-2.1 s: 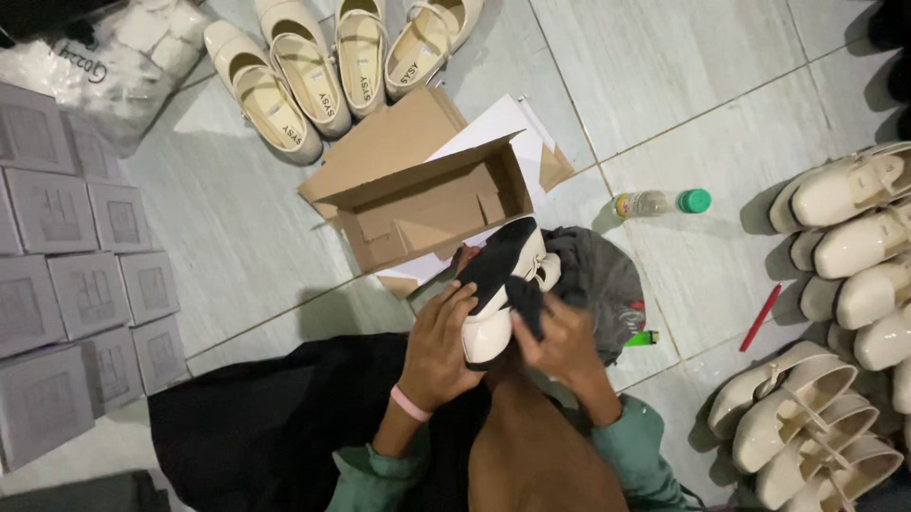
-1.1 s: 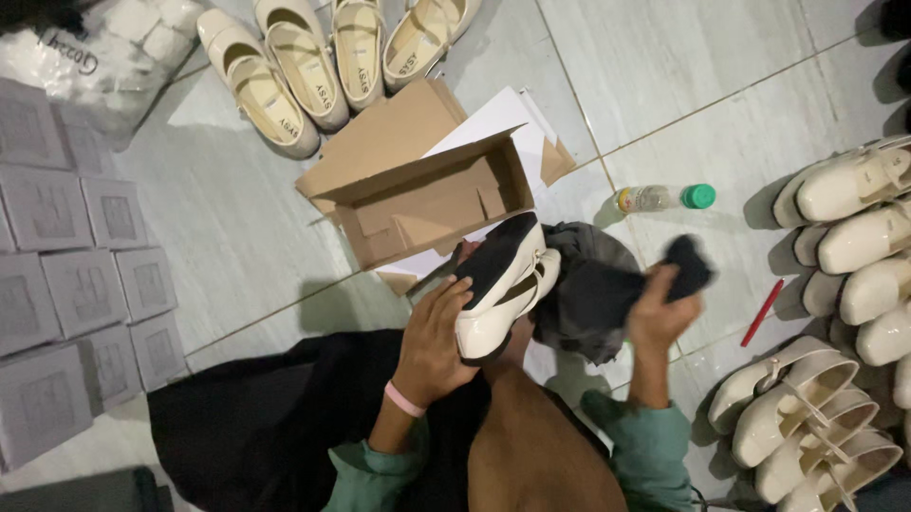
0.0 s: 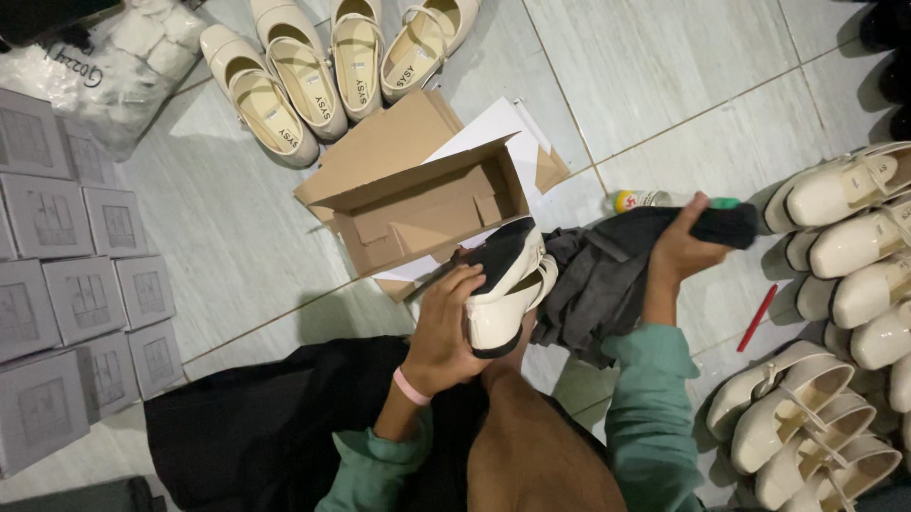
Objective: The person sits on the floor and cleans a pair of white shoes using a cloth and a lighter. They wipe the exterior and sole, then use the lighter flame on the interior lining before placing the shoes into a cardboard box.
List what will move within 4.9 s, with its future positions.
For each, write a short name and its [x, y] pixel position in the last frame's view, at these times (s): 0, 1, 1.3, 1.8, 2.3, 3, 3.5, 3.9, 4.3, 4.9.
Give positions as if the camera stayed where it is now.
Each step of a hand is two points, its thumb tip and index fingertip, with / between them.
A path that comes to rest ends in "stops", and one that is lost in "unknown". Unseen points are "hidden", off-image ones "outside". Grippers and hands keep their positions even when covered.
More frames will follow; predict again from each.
dark gray cloth: [605, 277] [595, 282] [595, 283] [586, 283] [586, 284] [583, 289] [588, 285] [586, 288] [583, 287] [587, 293]
small clear bottle with green cap: [672, 202] [654, 207] stops
left hand: [502, 338]/[480, 278] [507, 347]/[487, 284] [503, 348]/[484, 288] [501, 354]/[488, 293] [500, 353]/[488, 292] [501, 354]/[485, 295] [503, 354]/[483, 295] [494, 355]/[476, 292] [491, 354]/[477, 291] [483, 350]/[460, 283]
right hand: [702, 196]/[718, 206] [666, 207]/[679, 203] [678, 250]/[709, 239] [536, 324]/[532, 308] [534, 324]/[533, 309] [532, 319]/[527, 300] [530, 332]/[531, 312] [522, 331]/[530, 320] [522, 335]/[526, 325] [611, 301]/[630, 294]

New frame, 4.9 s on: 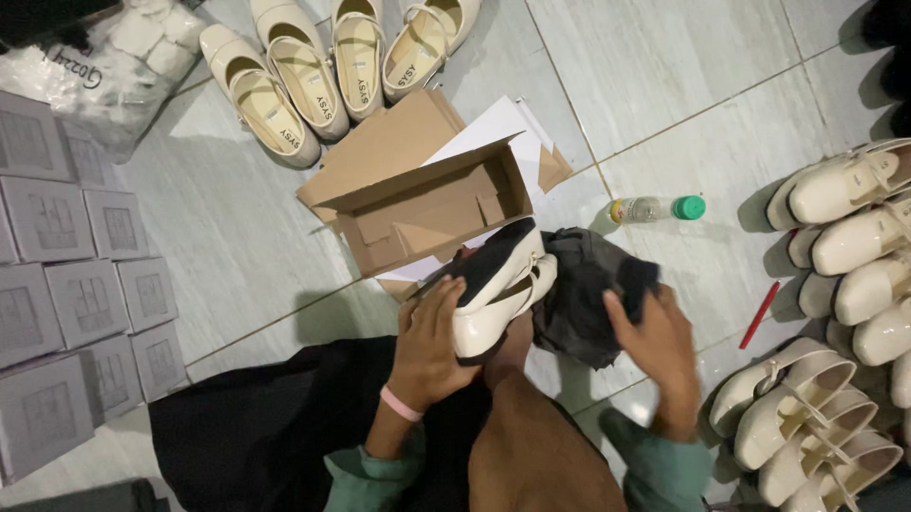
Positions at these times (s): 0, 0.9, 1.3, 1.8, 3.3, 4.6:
pair of white shoes with black soles: [500, 290] [410, 223] [410, 227] [417, 216] [422, 227] [430, 217]
dark gray cloth: [588, 294] [561, 318] stops
cardboard shoe box with white lid: [431, 212] [431, 212] [431, 212] [431, 212] [397, 222] [433, 228]
left hand: [484, 352]/[459, 284] [364, 277]/[327, 208] [364, 288]/[330, 220] [364, 282]/[328, 215] [375, 284]/[356, 227] [360, 267]/[348, 234]
right hand: [611, 302]/[630, 295] [482, 240]/[455, 151] [482, 243]/[457, 159] [486, 238]/[466, 155] [496, 223]/[467, 164] [535, 214]/[531, 158]

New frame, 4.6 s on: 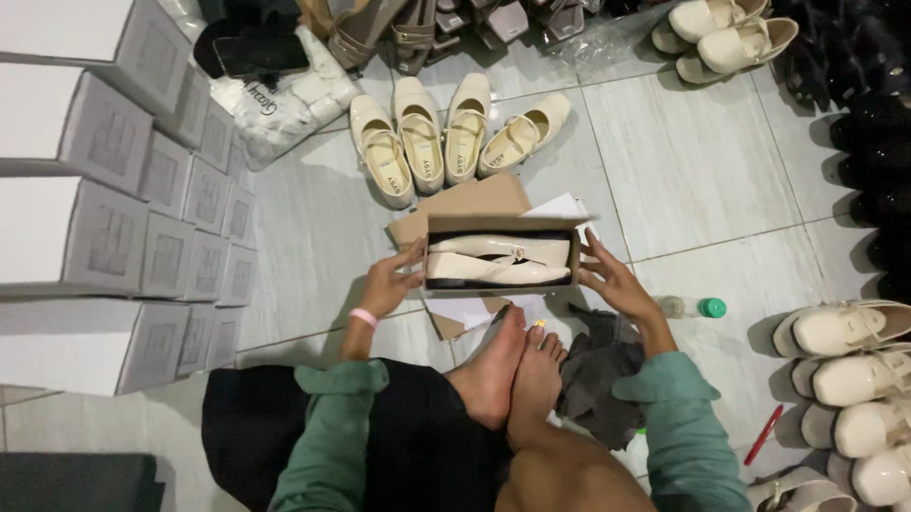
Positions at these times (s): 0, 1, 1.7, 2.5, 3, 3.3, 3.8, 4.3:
cardboard shoe box with white lid: [503, 256] [489, 246] [490, 245] [479, 249] [479, 241] [482, 241] stops
left hand: [424, 275]/[423, 246] [436, 272]/[423, 228] [445, 276]/[420, 230] [434, 273]/[396, 230] [459, 282]/[471, 267] [461, 276]/[473, 266] [460, 277]/[471, 273] [462, 281]/[470, 273]
right hand: [578, 275]/[585, 234] [557, 267]/[563, 226] [533, 267]/[548, 232] [501, 283]/[475, 256] [525, 277]/[493, 253] [519, 279]/[495, 254] [523, 279]/[501, 253] [525, 277]/[504, 250]

